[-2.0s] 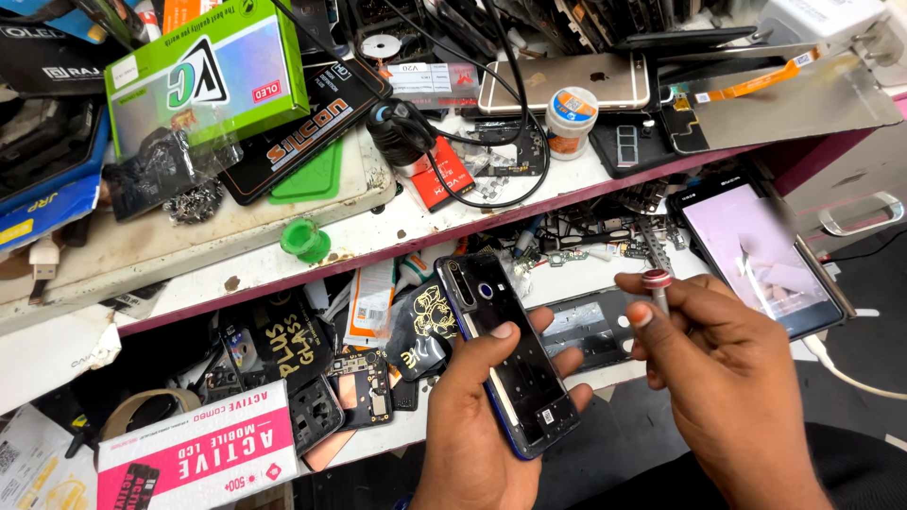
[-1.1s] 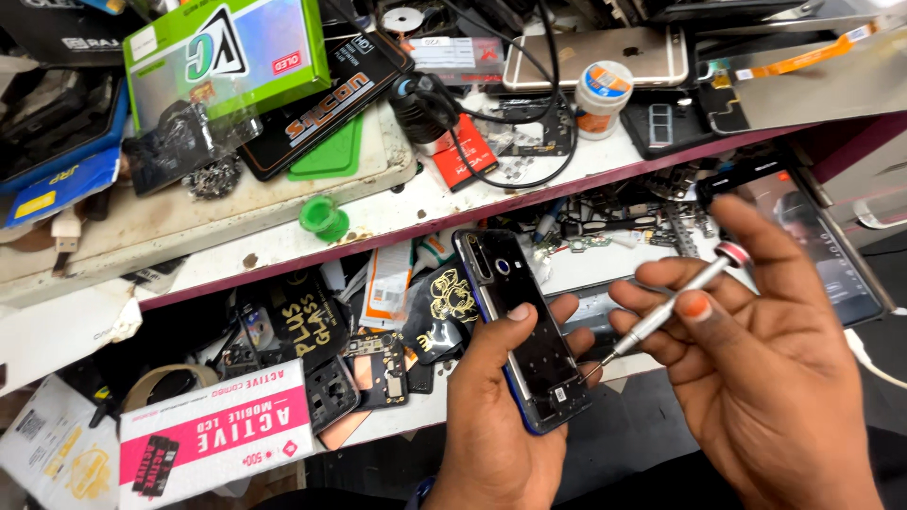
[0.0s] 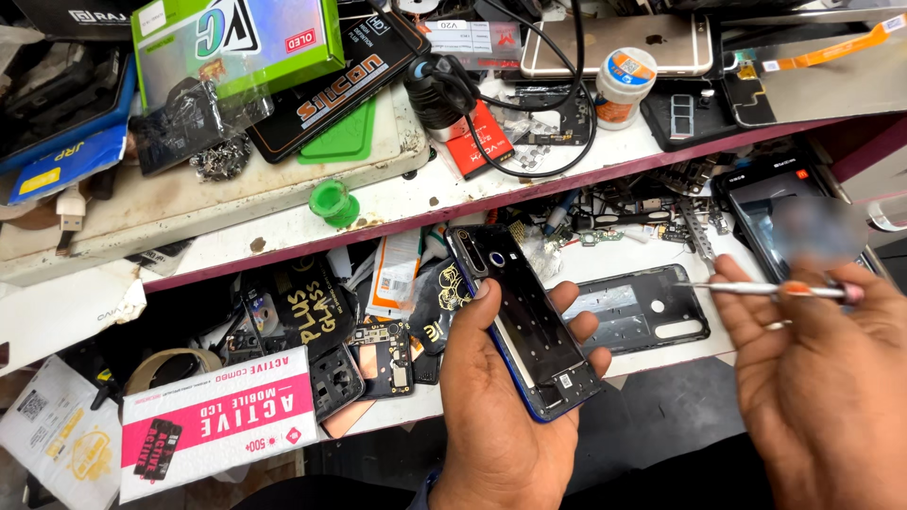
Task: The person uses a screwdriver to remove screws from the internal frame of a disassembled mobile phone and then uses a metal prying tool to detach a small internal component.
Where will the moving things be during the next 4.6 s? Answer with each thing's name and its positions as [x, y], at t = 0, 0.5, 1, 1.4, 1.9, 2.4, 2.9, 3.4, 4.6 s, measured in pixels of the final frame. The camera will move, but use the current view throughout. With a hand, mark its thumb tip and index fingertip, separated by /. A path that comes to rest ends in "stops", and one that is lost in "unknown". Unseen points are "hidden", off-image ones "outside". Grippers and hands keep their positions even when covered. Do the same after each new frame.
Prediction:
blue phone without back cover: [523, 322] [518, 321] [512, 319] [501, 324] [504, 322] [498, 313] [493, 314] [491, 310] [499, 314]
silver screwdriver with red cap: [769, 289] [647, 324] [635, 335] [610, 361] [626, 345] [623, 340] stops
left hand: [479, 293]/[529, 276] [474, 290]/[528, 278] [471, 286]/[524, 284] [465, 298]/[506, 283] [468, 298]/[511, 283] [469, 293]/[535, 277] [467, 296]/[519, 284] [465, 289]/[508, 282] [463, 283]/[517, 283]
right hand: [796, 287]/[837, 263] [673, 310]/[675, 244] [655, 325]/[661, 258] [595, 387]/[614, 308] [616, 361]/[643, 288] [622, 361]/[637, 275] [623, 362]/[646, 256] [614, 356]/[656, 247] [600, 357]/[651, 256]

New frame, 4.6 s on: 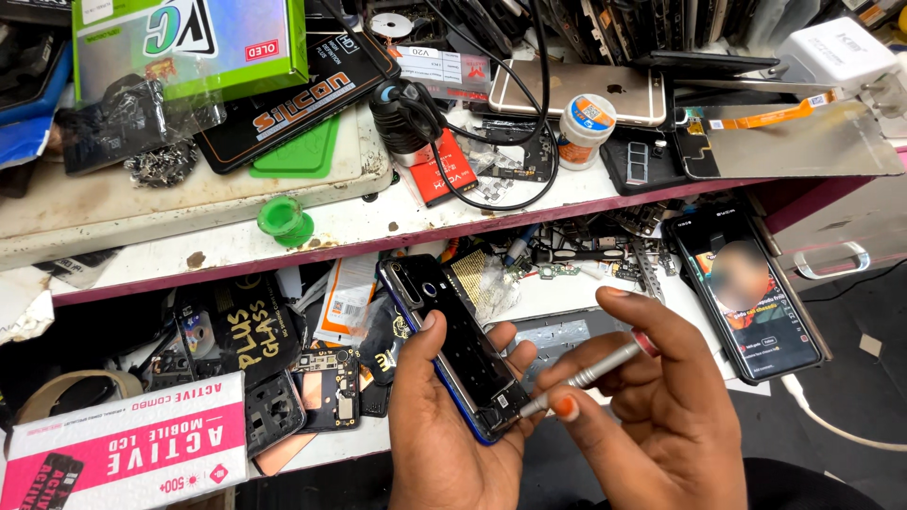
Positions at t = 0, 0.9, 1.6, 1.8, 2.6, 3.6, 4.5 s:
silver screwdriver with red cap: [584, 378] [575, 372] [581, 366] [599, 357] [593, 352] [579, 369] [588, 365]
left hand: [421, 314]/[475, 315] [420, 313]/[500, 322] [420, 313]/[486, 317] [417, 314]/[481, 317] [419, 312]/[488, 316] [423, 325]/[491, 332] [425, 324]/[486, 322]
right hand: [556, 397]/[608, 298] [569, 400]/[601, 300] [575, 385]/[617, 276] [603, 374]/[643, 274] [590, 380]/[637, 276] [570, 392]/[602, 312] [581, 386]/[615, 313]

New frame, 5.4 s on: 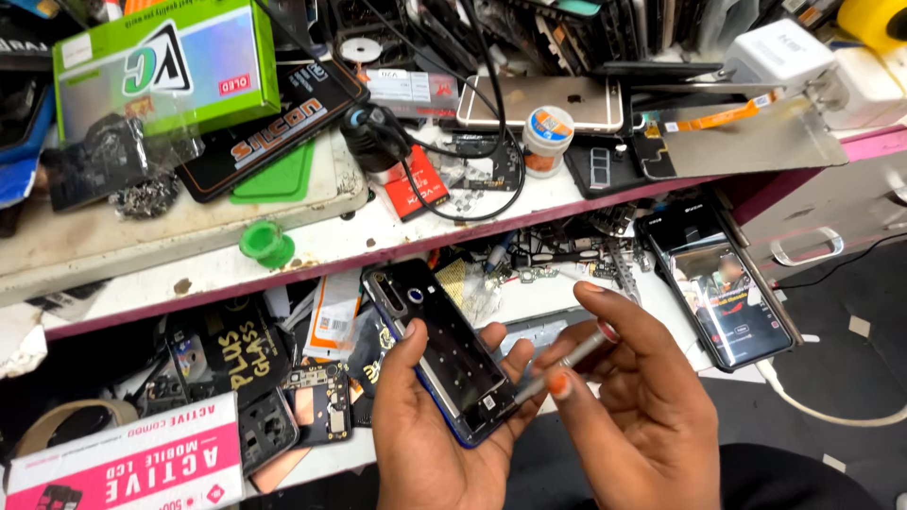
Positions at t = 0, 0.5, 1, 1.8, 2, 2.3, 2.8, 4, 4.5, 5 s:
silver screwdriver with red cap: [558, 368] [556, 365] [563, 369] [577, 363] [579, 362] [571, 361] [567, 369] [563, 362] [570, 358] [644, 329]
left hand: [405, 335]/[464, 335] [406, 333]/[492, 332] [403, 334]/[474, 336] [401, 332]/[468, 331] [401, 331]/[463, 330] stops
right hand: [557, 379]/[587, 296] [562, 381]/[586, 294] [564, 382]/[592, 295] [585, 376]/[618, 283] [587, 378]/[612, 285] [579, 378]/[604, 288] [553, 379]/[579, 306] [552, 370]/[587, 283] [587, 374]/[616, 274] [656, 327]/[701, 269]

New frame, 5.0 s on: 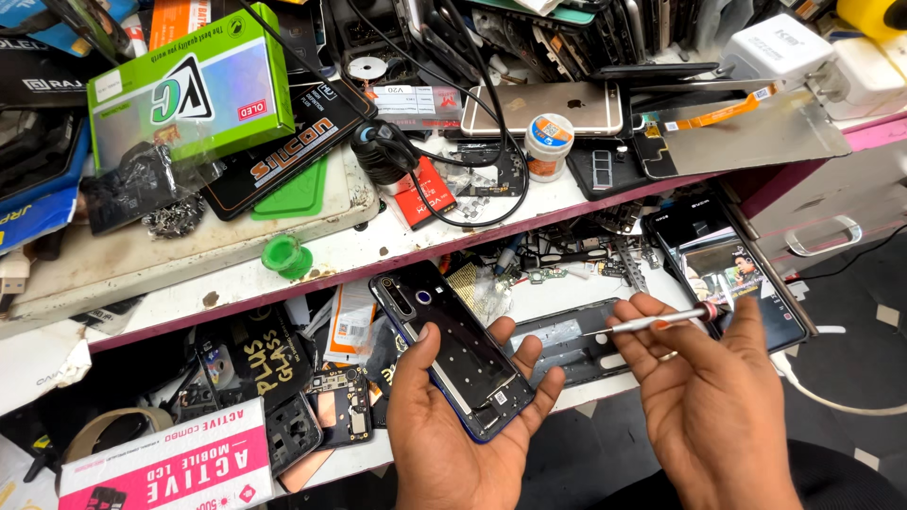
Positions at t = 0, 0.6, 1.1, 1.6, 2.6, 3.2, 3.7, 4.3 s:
silver screwdriver with red cap: [655, 320] [599, 336] [587, 345] [567, 351] [574, 351] stops
left hand: [419, 328]/[473, 326] [417, 332]/[476, 326] [420, 329]/[481, 324] [421, 329]/[498, 320] [422, 332]/[482, 326] stops
right hand: [666, 317]/[711, 258] [602, 344]/[640, 262] [591, 358]/[620, 270] [570, 376]/[586, 292] [565, 366]/[595, 280] [575, 367]/[593, 281] [578, 370]/[590, 273] [561, 371]/[592, 270]

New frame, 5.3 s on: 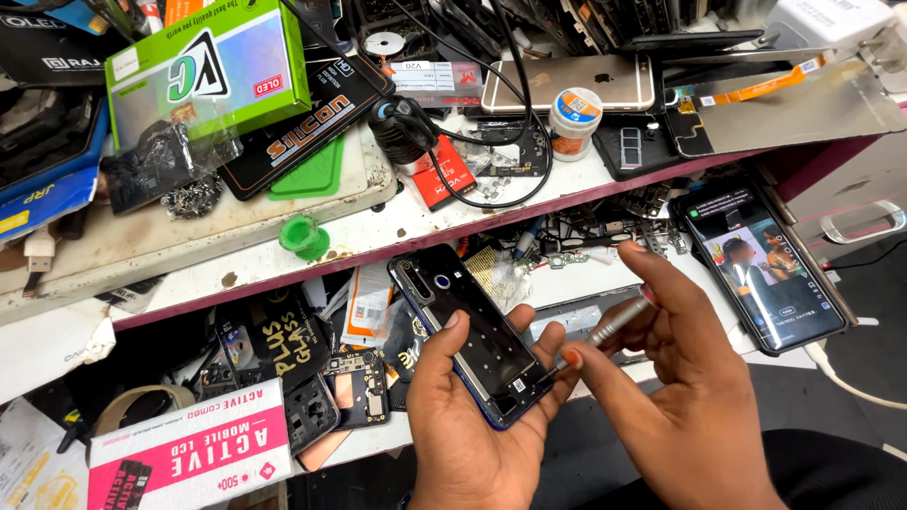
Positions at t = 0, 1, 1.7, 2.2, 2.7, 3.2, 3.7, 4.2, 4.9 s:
left hand: [447, 315]/[496, 314] [445, 312]/[499, 308] [455, 312]/[528, 306] [455, 323]/[511, 315] [452, 317]/[507, 315] [452, 317]/[502, 317] [449, 318]/[506, 315] [455, 316]/[509, 313] [466, 329]/[515, 320]
right hand: [578, 358]/[626, 246] [603, 351]/[637, 250] [596, 361]/[595, 287] [609, 358]/[620, 276] [617, 349]/[633, 263] [603, 339]/[634, 257] [605, 341]/[638, 255] [619, 330]/[666, 243] [584, 354]/[622, 271]

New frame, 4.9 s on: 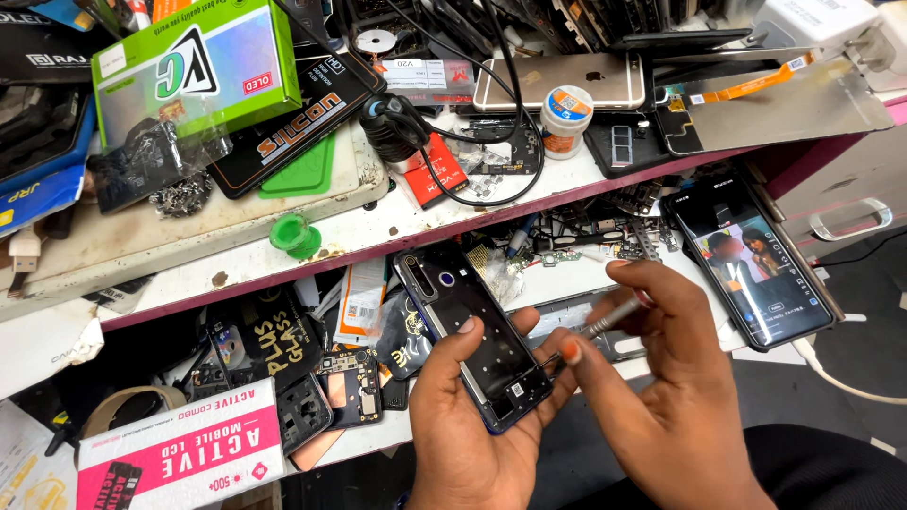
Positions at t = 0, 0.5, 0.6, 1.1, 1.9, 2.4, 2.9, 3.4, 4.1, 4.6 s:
silver screwdriver with red cap: [594, 330] [598, 332] [600, 330] [597, 329] [599, 324] [601, 321] [609, 319] [601, 327] [596, 328] [576, 339]
right hand: [582, 351]/[621, 269] [590, 335]/[620, 261] [606, 348]/[619, 269] [601, 344]/[618, 268] [590, 333]/[628, 255] [590, 329]/[636, 249] [613, 336]/[670, 238] [600, 346]/[634, 255] [578, 341]/[628, 257] [574, 357]/[595, 277]

